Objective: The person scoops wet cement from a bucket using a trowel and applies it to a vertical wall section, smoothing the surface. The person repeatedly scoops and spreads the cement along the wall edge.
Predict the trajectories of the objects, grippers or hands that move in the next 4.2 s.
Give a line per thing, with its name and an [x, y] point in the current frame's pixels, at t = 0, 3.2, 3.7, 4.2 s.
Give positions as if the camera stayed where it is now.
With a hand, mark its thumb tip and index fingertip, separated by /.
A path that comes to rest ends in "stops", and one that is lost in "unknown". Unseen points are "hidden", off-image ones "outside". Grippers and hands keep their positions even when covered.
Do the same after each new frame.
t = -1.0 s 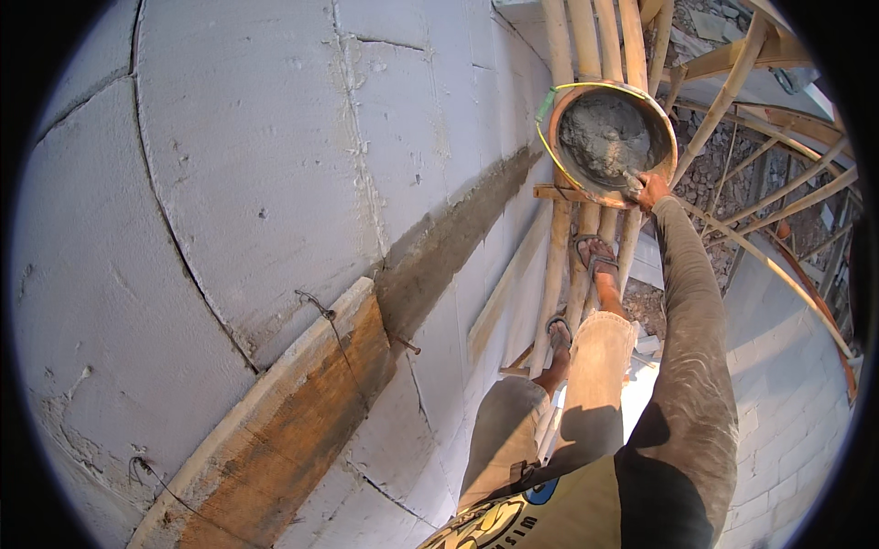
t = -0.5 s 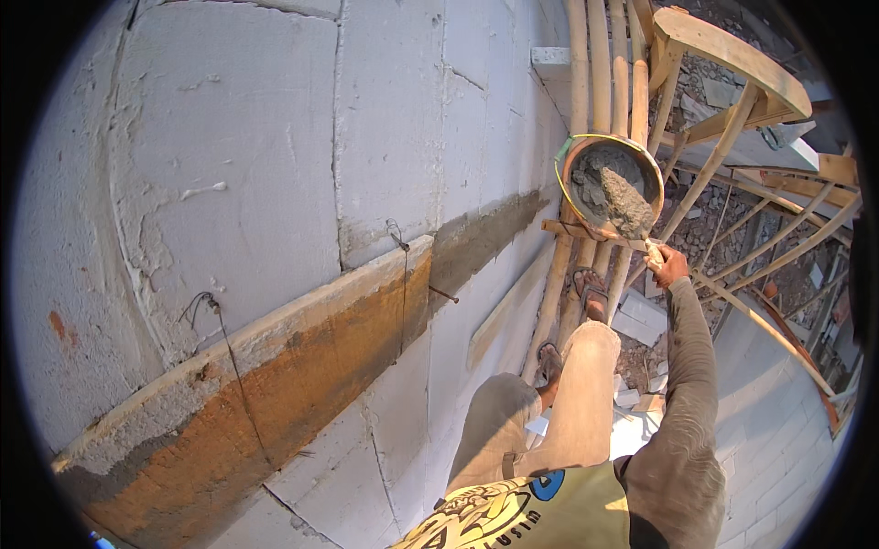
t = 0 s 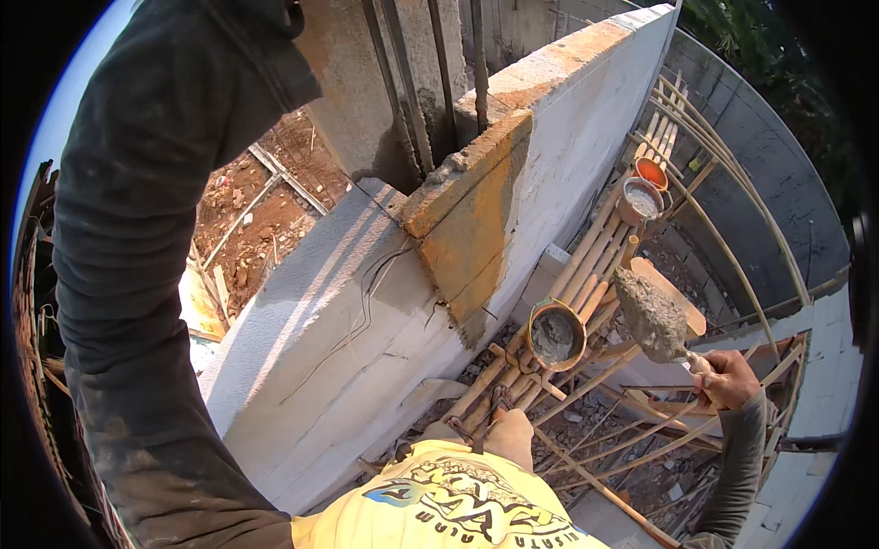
wooden-handled trowel: [662, 327] [543, 354] [569, 353] [691, 325]
right hand: [696, 379]/[697, 377] [545, 364]/[546, 369] [569, 378]/[569, 381] [716, 366]/[716, 376]

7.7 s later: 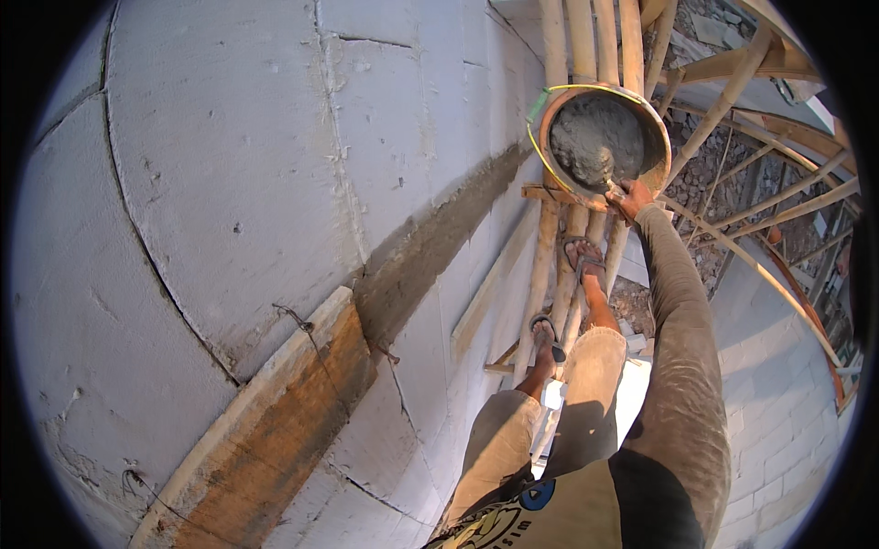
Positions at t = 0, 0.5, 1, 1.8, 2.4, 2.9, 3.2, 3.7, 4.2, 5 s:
wooden-handled trowel: [602, 172] [649, 186] hidden hidden hidden hidden hidden hidden hidden hidden
right hand: [607, 194]/[614, 194] [668, 247]/[671, 235] unknown

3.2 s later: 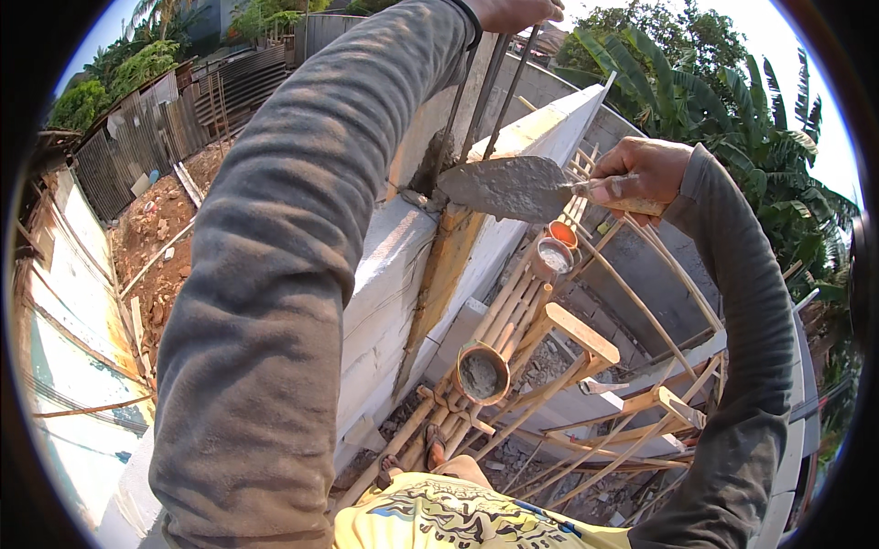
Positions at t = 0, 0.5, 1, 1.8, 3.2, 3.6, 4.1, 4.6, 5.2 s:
wooden-handled trowel: [536, 189] [575, 196] [508, 164] [577, 254] [560, 103] [522, 103] [530, 114] [527, 183] [521, 177]
left hand: [540, 19]/[543, 18] [537, 11]/[548, 12] [531, 9]/[532, 12] [535, 6]/[534, 7] [513, 5]/[533, 7] [520, 2]/[559, 8] [527, 8]/[546, 12] [516, 11]/[530, 14] [516, 8]/[540, 7]
right hand: [596, 192]/[606, 202] [625, 217]/[615, 232] [485, 234]/[511, 203] [582, 321]/[590, 286] [628, 144]/[599, 114] [580, 123]/[559, 102] [589, 147]/[572, 125] [578, 233]/[570, 202] [490, 181]/[477, 192]

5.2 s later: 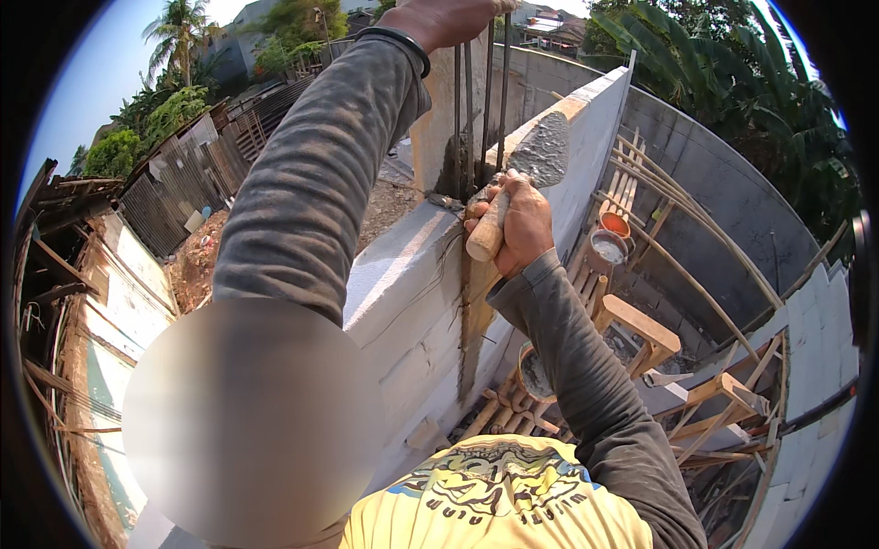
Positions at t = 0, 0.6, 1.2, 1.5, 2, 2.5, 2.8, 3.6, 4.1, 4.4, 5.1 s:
wooden-handled trowel: [532, 165] [532, 160] [617, 256] [575, 403] [562, 382] [545, 390] [533, 387] [548, 379] [629, 320] [638, 187] [582, 167]
left hand: [488, 9]/[511, 2] outside [443, 71]/[435, 62] [373, 346]/[372, 309] [447, 485]/[435, 478] [446, 488]/[430, 488] [440, 492]/[429, 482] [437, 487]/[426, 478] [420, 468]/[412, 469] [446, 469]/[438, 469] [451, 477]/[444, 478]
right hand: [502, 173]/[493, 186] [507, 165]/[493, 170] [607, 281]/[600, 279] [554, 418]/[559, 419] [564, 391]/[567, 390] [549, 396]/[551, 397] [534, 394]/[538, 399] [554, 400]/[555, 401] [663, 355]/[665, 354] [703, 186]/[708, 197] [645, 160]/[647, 186]

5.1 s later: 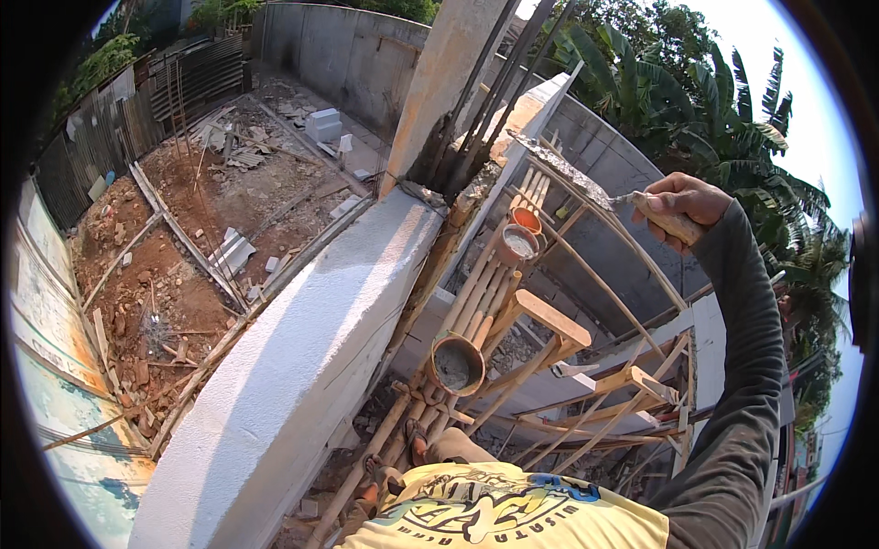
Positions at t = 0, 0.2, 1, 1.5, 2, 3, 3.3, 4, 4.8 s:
wooden-handled trowel: [584, 187] [564, 287] [465, 364] [474, 377] [450, 386] [494, 371] [583, 333] [545, 130] [504, 347]
left hand: [381, 481]/[373, 481] [367, 493]/[359, 493] [323, 534]/[328, 544] [335, 524]/[336, 535] [332, 524]/[332, 537] [327, 509]/[322, 517] [346, 487]/[340, 492] [392, 487]/[389, 489] [325, 538]/[321, 537]
right hand: [656, 199]/[643, 219] [605, 318]/[593, 324] [464, 377]/[466, 376] [472, 389]/[474, 390] [453, 391]/[457, 394] [506, 396]/[507, 398] [614, 366]/[614, 368] [586, 95]/[624, 102] [507, 378]/[515, 372]

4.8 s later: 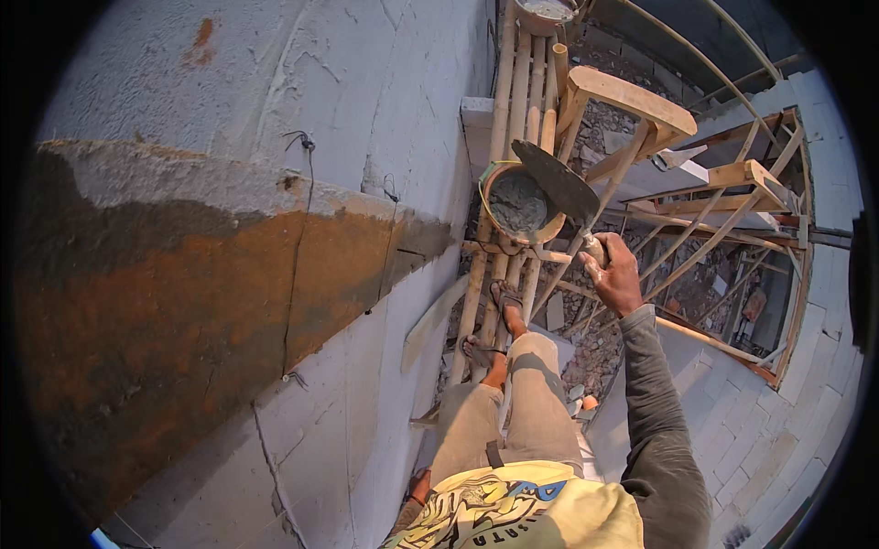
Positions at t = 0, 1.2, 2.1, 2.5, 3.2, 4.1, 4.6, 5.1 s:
wooden-handled trowel: [566, 195] [535, 179] [548, 212] [578, 248] [539, 261] [491, 354] [575, 371] hidden
orange cement bucket with yellow handle: [522, 203] [522, 203] [522, 203] [522, 198] [510, 266] [468, 374] [472, 365] [481, 354]
left hand: [431, 468]/[430, 464] [436, 440]/[437, 444] [483, 276]/[483, 277] [512, 228]/[506, 230] [475, 294]/[467, 277] [431, 395]/[416, 367] [437, 385]/[429, 371] [456, 377]/[437, 352]
right hand: [584, 253]/[595, 237] [539, 194]/[541, 196] [555, 248]/[560, 238] [561, 280]/[566, 272] [560, 293]/[562, 281] [533, 364]/[521, 345] [663, 418]/[652, 390] unknown

